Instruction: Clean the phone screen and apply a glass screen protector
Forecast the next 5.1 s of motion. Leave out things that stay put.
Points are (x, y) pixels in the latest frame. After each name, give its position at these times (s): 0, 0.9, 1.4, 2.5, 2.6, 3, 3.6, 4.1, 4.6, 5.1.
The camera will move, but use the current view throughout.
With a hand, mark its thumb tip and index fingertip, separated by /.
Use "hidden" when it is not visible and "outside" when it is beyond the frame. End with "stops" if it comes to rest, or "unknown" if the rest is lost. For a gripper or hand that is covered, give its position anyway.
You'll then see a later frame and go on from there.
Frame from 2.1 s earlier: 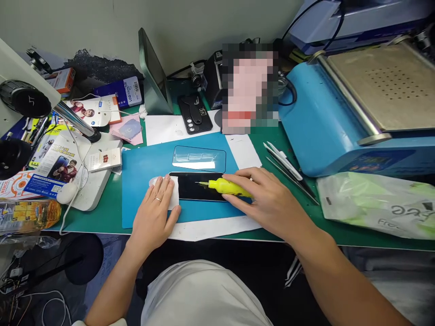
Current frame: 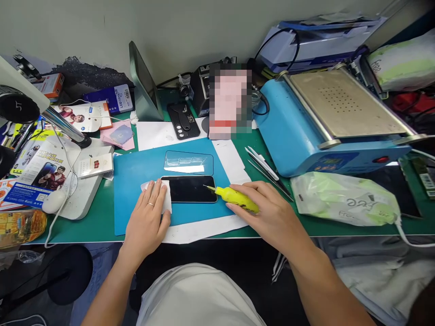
yellow squeeze bottle: (236, 197) (210, 201) (202, 201) (223, 200) (222, 201) (223, 200) (246, 189) (270, 177) stops
left hand: (168, 210)/(168, 184) (183, 222)/(167, 184) unknown
right hand: (231, 201)/(227, 187) (206, 203)/(201, 190) (200, 203)/(194, 191) (217, 204)/(217, 189) (216, 204)/(216, 188) (216, 203)/(217, 188) (241, 195)/(246, 182) (262, 182)/(277, 170) (253, 189)/(291, 162) (267, 224)/(303, 209)

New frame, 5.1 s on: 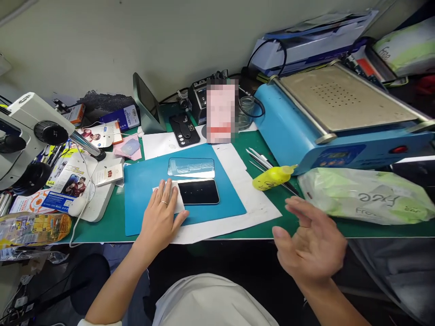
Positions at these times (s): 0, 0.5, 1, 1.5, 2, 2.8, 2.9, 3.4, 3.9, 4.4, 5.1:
white cleaning wipe: (169, 197) (184, 195) (174, 198) (187, 200) (183, 196) (204, 195) (193, 201) (196, 196) (202, 190) (199, 193) (199, 189)
left hand: (186, 210)/(179, 187) (210, 216)/(197, 185) (194, 210)/(187, 186) (207, 215)/(202, 188) (208, 211)/(198, 184) (221, 216)/(217, 187) (215, 215)/(209, 188) (218, 214)/(212, 187) (222, 210)/(212, 183) (218, 212)/(209, 186) (222, 207)/(212, 182)
right hand: (270, 223)/(298, 204) (252, 222)/(242, 215) (208, 207)/(214, 176) (209, 213)/(217, 176) (212, 214)/(217, 176) (215, 213)/(219, 174) (213, 213)/(220, 174) (214, 210)/(219, 173) (215, 211)/(220, 174) (213, 210)/(217, 176) (211, 210)/(222, 174)

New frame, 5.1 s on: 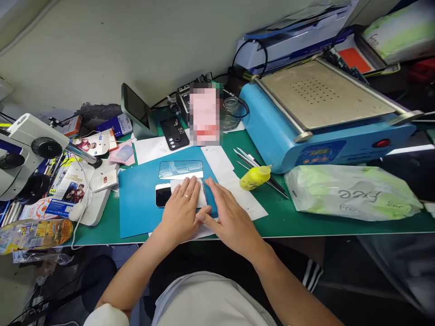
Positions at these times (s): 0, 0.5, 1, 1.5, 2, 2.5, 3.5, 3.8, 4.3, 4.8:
white cleaning wipe: (188, 193) (178, 195) (182, 203) (180, 205) (177, 208) (160, 203) (170, 210) (167, 196) (174, 192) (166, 196)
left hand: (208, 210)/(200, 185) (200, 214)/(193, 186) (205, 227)/(193, 196) (203, 225)/(187, 194) (195, 230)/(185, 198) (175, 220)/(173, 195) (189, 230)/(185, 201) (183, 210)/(175, 182) (184, 222)/(176, 198) (188, 220)/(175, 189)
right hand: (197, 213)/(206, 179) (194, 215)/(202, 181) (199, 217)/(203, 184) (202, 217)/(204, 183) (202, 217)/(203, 183) (201, 216)/(203, 184) (199, 218)/(201, 185) stops

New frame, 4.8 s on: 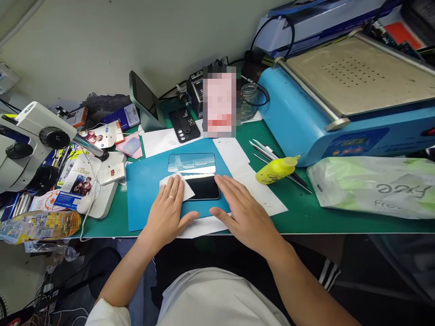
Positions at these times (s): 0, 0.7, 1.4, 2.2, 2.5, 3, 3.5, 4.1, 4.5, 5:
white cleaning wipe: (175, 188) (176, 184) (186, 195) (201, 185) (197, 197) (168, 194) (175, 203) (187, 190) (205, 200) (204, 181)
left hand: (198, 213)/(184, 181) (212, 217)/(185, 178) (203, 216)/(200, 187) (225, 208)/(210, 177) (218, 218)/(208, 187) (192, 216)/(180, 187) (199, 218)/(182, 186) (216, 216)/(200, 178) (232, 219)/(219, 183) (229, 211)/(217, 179)
right hand: (208, 210)/(211, 176) (210, 212)/(213, 173) (218, 214)/(219, 169) (228, 209)/(221, 168) (220, 210)/(218, 172) (212, 208)/(215, 174) (214, 209)/(225, 169) (213, 209)/(224, 167) (215, 209)/(227, 167) (227, 211)/(221, 170)

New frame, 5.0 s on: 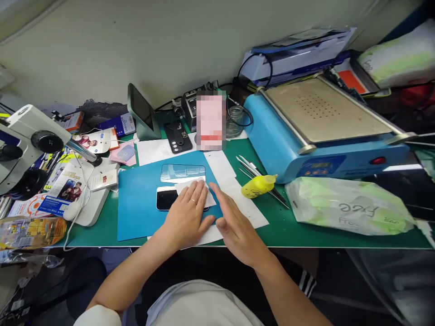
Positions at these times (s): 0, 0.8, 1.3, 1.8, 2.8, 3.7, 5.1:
white cleaning wipe: (195, 195) (163, 199) (162, 210) (172, 198) (192, 200) (195, 199) (166, 207)
left hand: (218, 225)/(208, 194) (182, 222)/(176, 194) (181, 224)/(171, 194) (192, 227)/(182, 196) (219, 239)/(202, 200) (216, 228)/(208, 199) (182, 219)/(178, 192)
right hand: (215, 225)/(211, 185) (201, 223)/(204, 188) (205, 220)/(204, 188) (201, 222)/(203, 188) (208, 229)/(208, 188) (205, 224)/(210, 188) (197, 222)/(205, 188)

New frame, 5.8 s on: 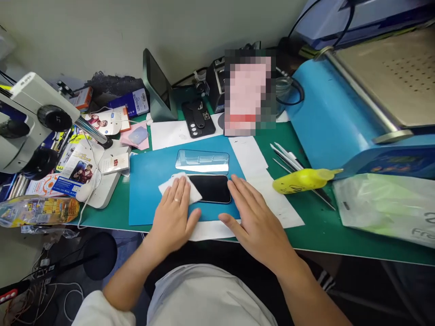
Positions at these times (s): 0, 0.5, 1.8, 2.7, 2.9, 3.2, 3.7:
white cleaning wipe: (179, 189) (197, 189) (215, 201) (196, 190) (213, 189) (211, 182) (207, 199)
left hand: (199, 205)/(191, 179) (229, 211)/(211, 179) (241, 228)/(231, 192) (223, 219)/(210, 187) (233, 214)/(227, 184) (230, 208)/(224, 181) (231, 217)/(225, 189)
right hand: (219, 216)/(229, 179) (225, 216)/(236, 178) (236, 218)/(241, 171) (229, 220)/(240, 174) (227, 219)/(241, 172) (226, 217)/(240, 170) (224, 220)/(235, 175)

